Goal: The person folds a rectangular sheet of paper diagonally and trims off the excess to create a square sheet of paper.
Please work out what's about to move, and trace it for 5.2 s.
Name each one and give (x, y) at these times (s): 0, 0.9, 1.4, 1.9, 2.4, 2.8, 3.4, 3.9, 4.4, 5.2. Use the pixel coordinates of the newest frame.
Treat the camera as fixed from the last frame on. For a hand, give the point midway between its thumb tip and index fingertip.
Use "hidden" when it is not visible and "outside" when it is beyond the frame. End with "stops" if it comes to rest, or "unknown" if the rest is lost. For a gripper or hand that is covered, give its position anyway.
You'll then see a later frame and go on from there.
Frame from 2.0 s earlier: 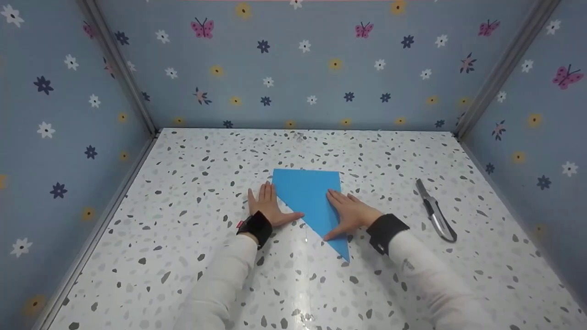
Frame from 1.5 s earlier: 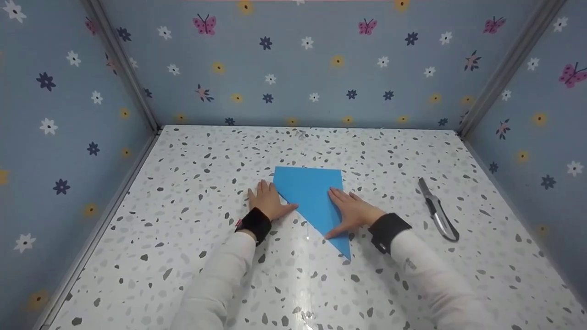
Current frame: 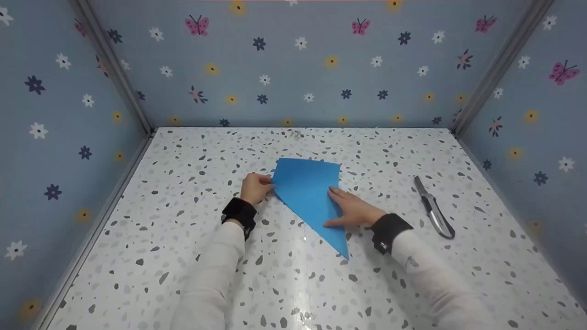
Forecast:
blue sheet of paper: (314, 193) (312, 193) (313, 193) (314, 193) (318, 206) (321, 212) stops
left hand: (267, 178) (264, 178) (266, 180) (269, 180) (274, 186) (270, 188) (269, 188) (269, 183) (277, 185) (283, 190)
right hand: (320, 202) (331, 184) (330, 185) (329, 178) (327, 186) (328, 187) (331, 188) (328, 183) (324, 188) (323, 189)

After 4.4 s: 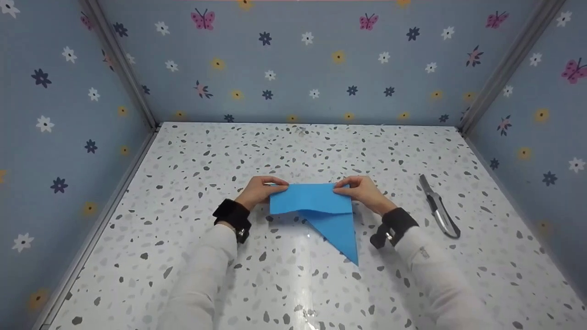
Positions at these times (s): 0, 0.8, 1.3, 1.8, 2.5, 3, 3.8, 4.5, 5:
blue sheet of paper: (323, 208) (323, 211) (324, 212) (324, 215) (327, 218) (325, 219) (315, 220) (319, 219) (324, 219)
left hand: (281, 182) (288, 187) (300, 187) (303, 189) (308, 189) (308, 189) (298, 191) (295, 193) (287, 195)
right hand: (328, 185) (327, 186) (326, 186) (319, 186) (315, 189) (317, 190) (328, 193) (333, 192) (336, 192)

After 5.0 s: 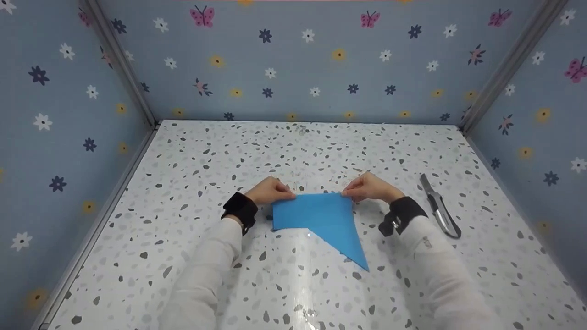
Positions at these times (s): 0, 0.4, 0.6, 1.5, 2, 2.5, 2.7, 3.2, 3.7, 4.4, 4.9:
left hand: (287, 194) (283, 195) (280, 195) (276, 192) (275, 189) (273, 186) (275, 186) (279, 185) (288, 192) (304, 198) (303, 199)
right hand: (337, 191) (339, 192) (340, 192) (342, 192) (341, 192) (339, 191) (340, 192) (336, 191) (326, 193) (307, 198) (328, 199)

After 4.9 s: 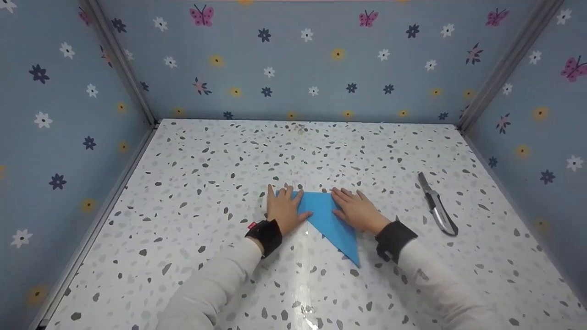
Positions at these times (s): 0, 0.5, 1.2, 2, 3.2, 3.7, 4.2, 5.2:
left hand: (301, 197) (294, 196) (291, 197) (296, 193) (304, 189) (308, 198) (311, 197) (314, 193)

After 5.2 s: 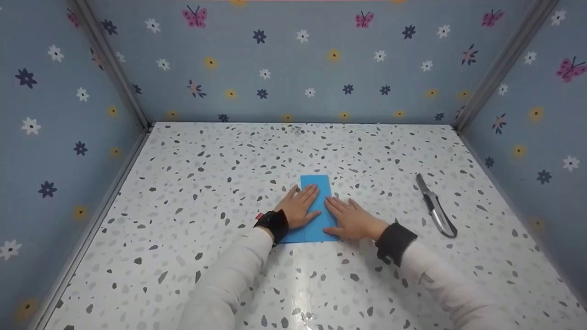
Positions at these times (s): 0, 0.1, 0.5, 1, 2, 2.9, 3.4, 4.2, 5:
gray and black utility knife: (436, 206) (436, 206) (436, 206) (436, 206) (436, 205) (424, 201) (364, 228) (339, 261) (348, 261)

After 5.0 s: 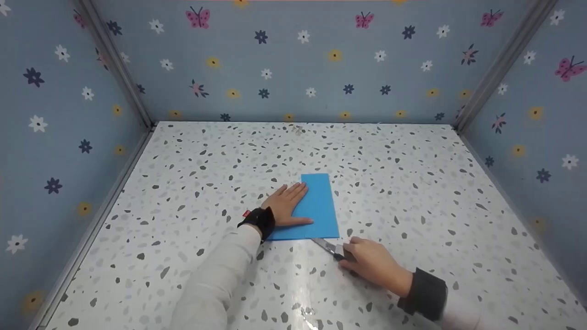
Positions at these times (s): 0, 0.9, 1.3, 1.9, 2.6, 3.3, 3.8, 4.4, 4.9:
gray and black utility knife: (347, 257) (363, 262) (362, 263) (364, 261) (363, 250) (359, 227) stops
right hand: (337, 257) (352, 263) (352, 264) (351, 262) (352, 249) (345, 228) (345, 222) stops

